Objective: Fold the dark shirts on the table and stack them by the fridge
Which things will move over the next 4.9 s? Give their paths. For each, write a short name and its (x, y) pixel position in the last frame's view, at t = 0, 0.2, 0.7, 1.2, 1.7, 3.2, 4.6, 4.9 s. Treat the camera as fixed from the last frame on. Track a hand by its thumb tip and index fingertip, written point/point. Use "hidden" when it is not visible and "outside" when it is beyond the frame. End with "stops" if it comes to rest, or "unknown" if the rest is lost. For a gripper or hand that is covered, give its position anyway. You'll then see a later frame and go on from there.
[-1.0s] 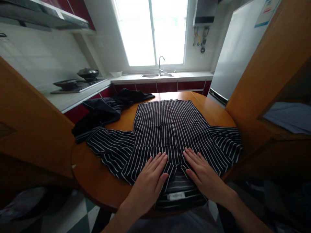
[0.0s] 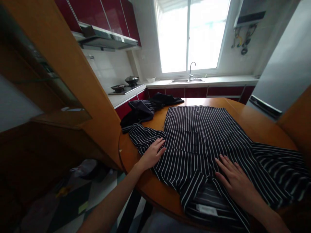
black shirt with white stripes: (205, 146) (204, 146) (203, 146) (198, 137) (201, 139) (203, 142) stops
left hand: (165, 148)/(166, 140) (138, 133)/(138, 129) (134, 133)/(129, 133) (141, 115)/(138, 111) (186, 141)/(189, 138) (161, 131)/(164, 129) (174, 150)/(178, 140) (163, 166)/(169, 162)
right hand: (217, 174)/(215, 160) (218, 173)/(216, 159) (196, 142)/(192, 137) (170, 120)/(169, 124) (177, 128)/(179, 125) (192, 124)/(193, 124) stops

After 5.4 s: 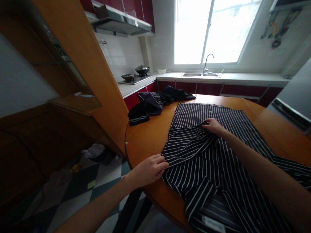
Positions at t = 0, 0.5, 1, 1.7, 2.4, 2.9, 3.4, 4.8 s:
left hand: (163, 169)/(169, 169) (166, 156)/(167, 157) (183, 136)/(182, 127) (190, 127)/(187, 121) (184, 155)/(187, 140) (168, 160)/(170, 153) (161, 166)/(161, 172) (180, 162)/(182, 147)
right hand: (202, 126)/(201, 124) (200, 125)/(201, 121) (183, 137)/(184, 129) (189, 134)/(191, 126) (189, 134)/(191, 127) (189, 134)/(191, 127) (189, 134)/(190, 126) (190, 131)/(188, 123)

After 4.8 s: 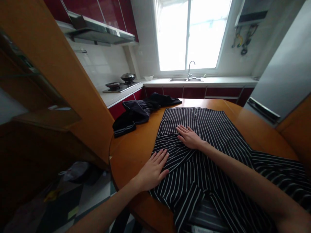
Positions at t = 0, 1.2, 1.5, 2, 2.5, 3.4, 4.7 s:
left hand: (169, 170)/(170, 154) (180, 136)/(175, 128) (172, 134)/(164, 128) (178, 140)/(174, 131) (167, 134)/(164, 127) (162, 136)/(160, 139) (167, 156)/(169, 143)

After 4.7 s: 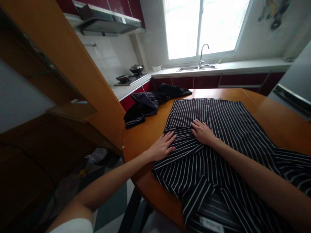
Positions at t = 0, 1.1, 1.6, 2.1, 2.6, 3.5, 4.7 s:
left hand: (176, 149)/(177, 136) (164, 170)/(174, 166) (200, 144)/(207, 140) (203, 166)/(211, 146) (187, 144)/(189, 133) (180, 143)/(179, 131) (171, 125)/(166, 131)
right hand: (191, 130)/(191, 124) (198, 127)/(195, 122) (199, 124)/(197, 120) (198, 125)/(198, 121) (198, 125)/(199, 121) (185, 135)/(186, 126) (185, 136)/(185, 126)

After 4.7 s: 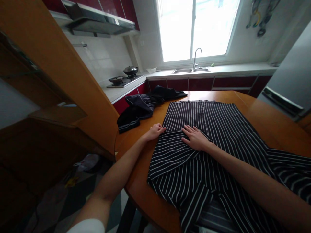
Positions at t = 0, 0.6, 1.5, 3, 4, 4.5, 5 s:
black shirt with white stripes: (207, 146) (207, 146) (208, 145) (199, 132) (203, 140) (203, 140) (207, 141)
left hand: (167, 128)/(161, 135) (164, 131)/(162, 134) (177, 147)/(181, 137) (198, 152)/(206, 142) (203, 149)/(211, 140) (237, 144)/(239, 146) (238, 125)/(245, 126)
right hand: (182, 139)/(181, 129) (182, 139)/(181, 129) (182, 137)/(181, 128) outside (279, 137)/(277, 133) (247, 132)/(249, 129) (256, 114)/(255, 115)

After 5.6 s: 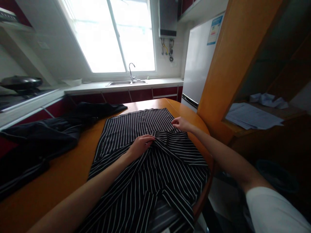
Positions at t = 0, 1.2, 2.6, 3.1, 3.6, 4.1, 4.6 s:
left hand: (152, 141)/(157, 140) (155, 134)/(155, 131) (137, 132)/(140, 129) (128, 137)/(130, 137) (150, 155)/(154, 143) stops
right hand: (172, 127)/(171, 126) (187, 147)/(184, 139) (181, 142)/(181, 134) (168, 143)/(168, 133) (153, 144)/(155, 134) (185, 133)/(187, 127) (179, 145)/(179, 136)

